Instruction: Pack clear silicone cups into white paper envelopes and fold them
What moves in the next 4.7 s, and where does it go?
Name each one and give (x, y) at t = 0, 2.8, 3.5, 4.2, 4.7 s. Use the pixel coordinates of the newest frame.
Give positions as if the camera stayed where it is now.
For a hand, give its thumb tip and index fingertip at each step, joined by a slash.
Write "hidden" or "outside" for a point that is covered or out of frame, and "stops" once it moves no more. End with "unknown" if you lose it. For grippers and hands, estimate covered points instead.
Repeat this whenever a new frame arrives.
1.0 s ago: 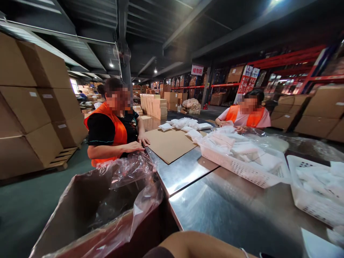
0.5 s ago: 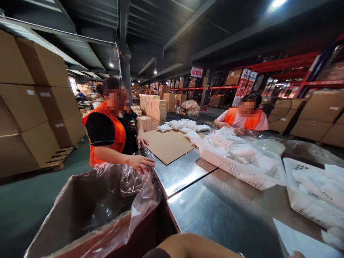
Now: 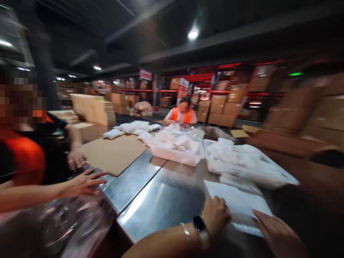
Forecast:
white paper envelope: (238, 204) (252, 229) (248, 218) (271, 241) (263, 229)
left hand: (224, 211)/(222, 214) (231, 233)/(240, 243) (236, 241)/(254, 248) (238, 232)/(239, 229) (247, 238)/(251, 254)
right hand: (256, 221)/(249, 215) outside outside/(250, 251) unknown

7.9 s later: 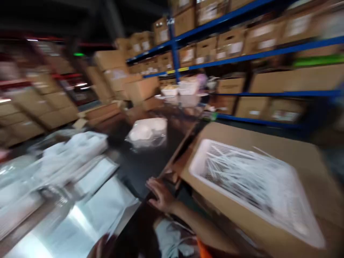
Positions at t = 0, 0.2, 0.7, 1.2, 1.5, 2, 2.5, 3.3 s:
white paper envelope: (110, 208) (112, 206) (118, 205) (123, 203) (119, 203) (118, 206) (113, 207) (117, 201)
left hand: (120, 228)/(119, 226) (104, 251)/(108, 245) (115, 195)/(119, 184) (120, 193)/(123, 183) (107, 206)/(112, 189) (108, 228)/(114, 213) (85, 230)/(100, 239) (113, 212)/(114, 199)
right hand: (147, 201)/(145, 185) (152, 184)/(146, 175) (139, 201)/(130, 207) (145, 203)/(143, 209) (146, 186)/(141, 189) (131, 198)/(121, 205) (122, 193)/(135, 199) (123, 192)/(130, 195)

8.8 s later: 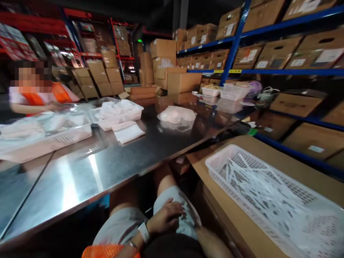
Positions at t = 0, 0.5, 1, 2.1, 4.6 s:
white paper envelope: (129, 133) (129, 133) (131, 131) (126, 141) (126, 142)
left hand: (178, 223)/(187, 216) (129, 166)/(131, 166) (114, 146)/(117, 142) (122, 154)/(124, 157) (125, 152)/(125, 155)

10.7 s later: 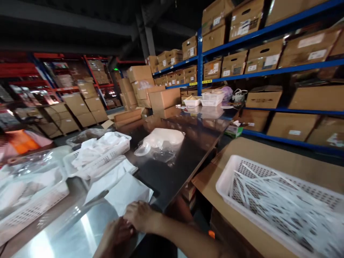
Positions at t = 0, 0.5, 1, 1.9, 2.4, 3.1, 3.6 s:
white paper envelope: (129, 193) (131, 197) (134, 200) (134, 217) (132, 216) (136, 219) (136, 213)
right hand: (125, 224)/(127, 220) (184, 166)/(174, 167) unknown

